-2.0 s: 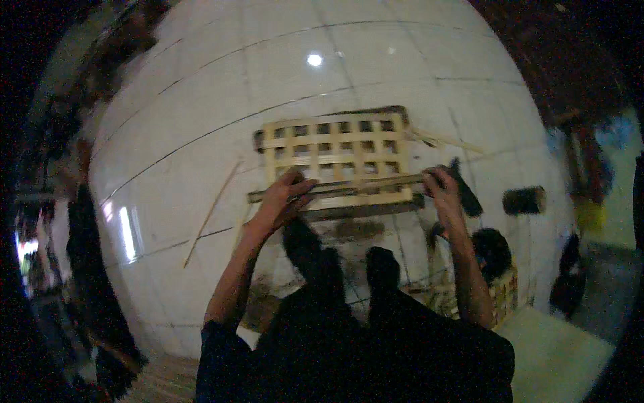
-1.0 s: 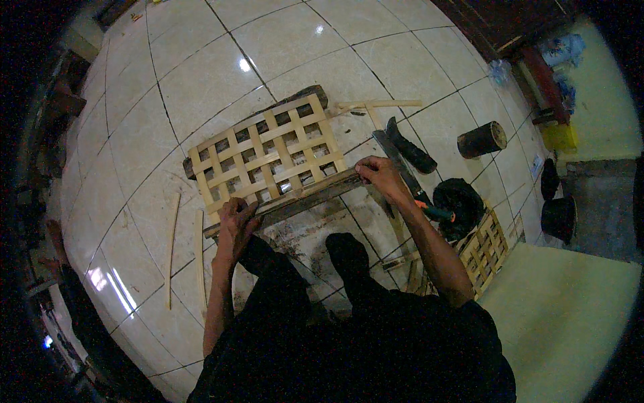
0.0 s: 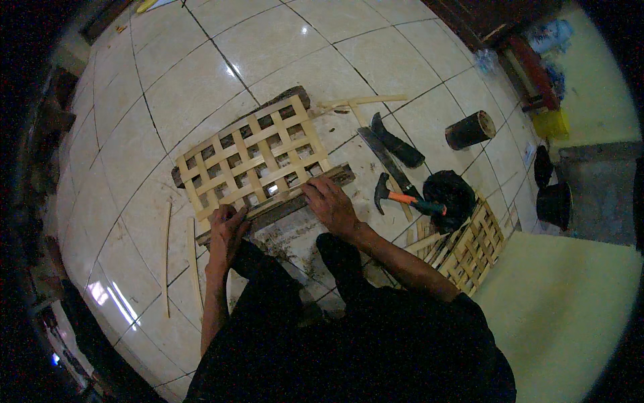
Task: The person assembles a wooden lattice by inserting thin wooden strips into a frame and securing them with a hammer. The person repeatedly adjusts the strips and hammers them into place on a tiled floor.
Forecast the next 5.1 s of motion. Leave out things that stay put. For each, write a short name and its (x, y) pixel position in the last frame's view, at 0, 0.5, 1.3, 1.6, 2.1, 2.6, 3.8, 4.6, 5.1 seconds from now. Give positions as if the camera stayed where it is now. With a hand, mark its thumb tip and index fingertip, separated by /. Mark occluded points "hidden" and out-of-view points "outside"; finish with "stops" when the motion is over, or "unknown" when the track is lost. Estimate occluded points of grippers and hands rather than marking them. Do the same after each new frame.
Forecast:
claw hammer with orange and black handle: (404, 199) (404, 199) (404, 199) (404, 199) (404, 199) (404, 199) (404, 199) (401, 198) (366, 204)
left hand: (245, 225)/(245, 207) (244, 225)/(243, 209) (317, 180)/(315, 176) (314, 174)/(313, 171) (313, 176)/(308, 170) (313, 187)/(310, 178) (324, 180)/(319, 175) (323, 182)/(324, 177) (328, 179)/(324, 177)
right hand: (310, 202)/(308, 188) (309, 199)/(309, 187) (311, 206)/(306, 193) (312, 215)/(305, 201) (444, 197)/(446, 197) (440, 195)/(442, 195) (338, 177)/(337, 170) (399, 199)/(406, 190) (364, 214)/(365, 204)

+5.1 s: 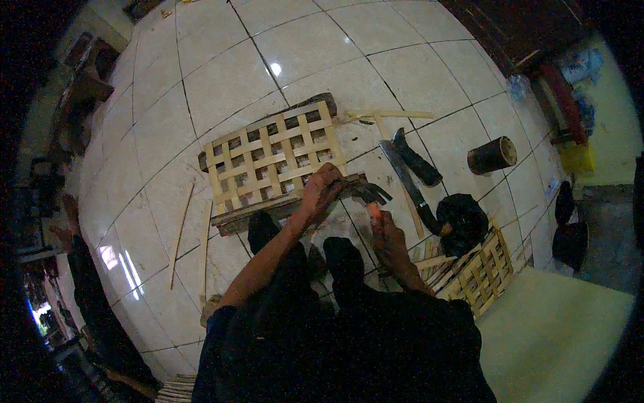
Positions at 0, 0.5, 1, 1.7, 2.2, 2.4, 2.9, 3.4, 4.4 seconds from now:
claw hammer with orange and black handle: (375, 213) (372, 204) (374, 202) (381, 207) (374, 193) (367, 198) (391, 219) (364, 216) (375, 220)
left hand: (344, 184)/(340, 181) (346, 185)/(346, 181) (339, 186)/(337, 178) (341, 187)/(335, 181) (341, 187)/(334, 177) (338, 187)/(333, 177) (338, 186)/(333, 179) (329, 195)/(325, 183) (229, 228)/(221, 212)
right hand: (373, 222)/(376, 213) (368, 216)/(367, 205) (369, 207)/(375, 203) (370, 208)/(376, 199) (370, 200)/(377, 195) (365, 206)/(371, 197) (382, 224)/(385, 221) (357, 213)/(359, 198) (295, 206)/(287, 193)

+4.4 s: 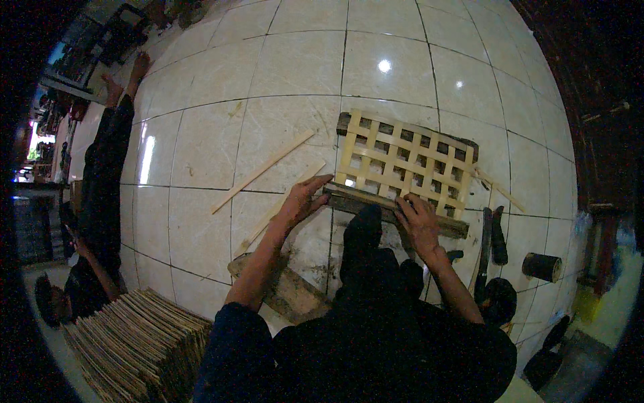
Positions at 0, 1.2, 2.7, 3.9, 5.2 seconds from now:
left hand: (326, 196)/(331, 177) (330, 201)/(330, 183) (308, 186)/(314, 185) (382, 210)/(390, 200) (403, 211)/(403, 206)
right hand: (400, 216)/(401, 200) (400, 216)/(400, 202) (475, 269)/(480, 262) (500, 301)/(501, 303) (424, 216)/(418, 220)

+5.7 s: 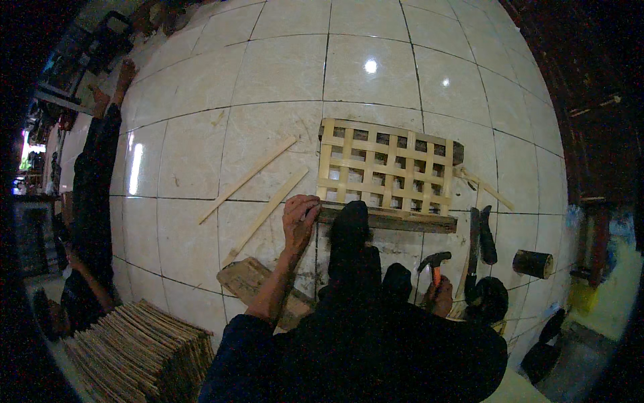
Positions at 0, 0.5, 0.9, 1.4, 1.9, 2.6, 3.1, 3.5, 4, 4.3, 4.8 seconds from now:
claw hammer with orange and black handle: (437, 277) (436, 250) (355, 222) (347, 224) (354, 216) (348, 216) (353, 210) (411, 238) (434, 281) stops
left hand: (318, 209)/(317, 204) (321, 208)/(320, 203) (322, 210)/(321, 204) (322, 213)/(321, 202) (312, 196)/(314, 194) (317, 197)/(319, 200) (317, 197)/(317, 203) (308, 199)/(307, 195) (379, 216)/(385, 203) (373, 213)/(378, 201) (380, 216)/(382, 204)
right hand: (435, 282)/(441, 278) (432, 259)/(430, 254) (360, 232)/(363, 224) (352, 231)/(360, 227) (359, 230)/(364, 218) (354, 224)/(360, 213) (354, 223)/(359, 214) (399, 247)/(403, 239) (432, 292)/(439, 286) (477, 299)/(485, 297) (480, 298)/(484, 300)

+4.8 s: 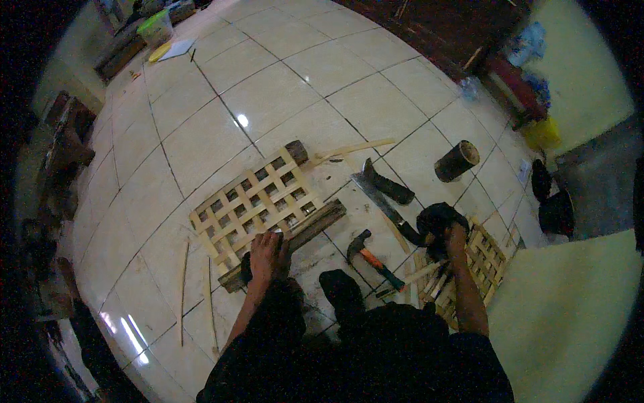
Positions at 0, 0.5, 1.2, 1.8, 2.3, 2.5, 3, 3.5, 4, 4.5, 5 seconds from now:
claw hammer with orange and black handle: (371, 259) (371, 259) (371, 259) (373, 257) (367, 253) (355, 253) (309, 245) (312, 239) (305, 232) (308, 234) (305, 245)
left hand: (285, 245)/(280, 235) (287, 246)/(283, 232) (317, 268)/(319, 261) (280, 239)/(278, 235) (287, 240)/(285, 236) (288, 240)/(285, 235) (288, 237)/(285, 232) (286, 239)/(282, 229) (279, 254)/(279, 240) stops
right hand: (449, 227)/(454, 225) (451, 231)/(456, 227) (328, 264)/(332, 261) (378, 268)/(380, 255) (369, 260)/(369, 253) (356, 259)/(354, 252) (315, 252)/(319, 248) (318, 251)/(321, 243) (311, 242)/(314, 236) (312, 245)/(315, 238) (315, 254)/(320, 248)

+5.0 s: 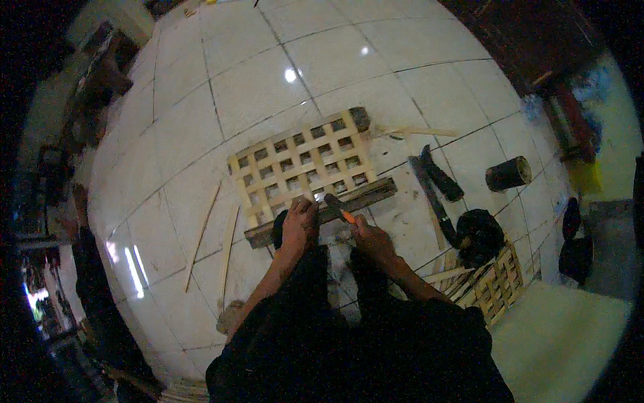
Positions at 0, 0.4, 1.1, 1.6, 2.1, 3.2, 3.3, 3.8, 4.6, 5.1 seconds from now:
claw hammer with orange and black handle: (348, 217) (398, 239) (401, 242) (401, 242) (401, 242) (389, 234) (378, 230) (335, 222) (339, 220) (372, 219)
left hand: (314, 220)/(317, 207) (313, 219)/(315, 202) (328, 218)/(333, 205) (335, 247)/(339, 234) (353, 243)/(358, 227) (306, 214)/(303, 209) (305, 211)/(302, 206) (305, 213)/(302, 207) (298, 218)/(293, 204) (300, 218)/(295, 206)
right hand: (354, 228)/(359, 223) (395, 248)/(399, 246) (469, 229)/(474, 231) (476, 228)/(479, 232) (357, 234)/(365, 236) (392, 243)/(394, 234) (379, 236)/(379, 227) (337, 229)/(341, 224) (335, 230)/(341, 221) (349, 228)/(350, 219)

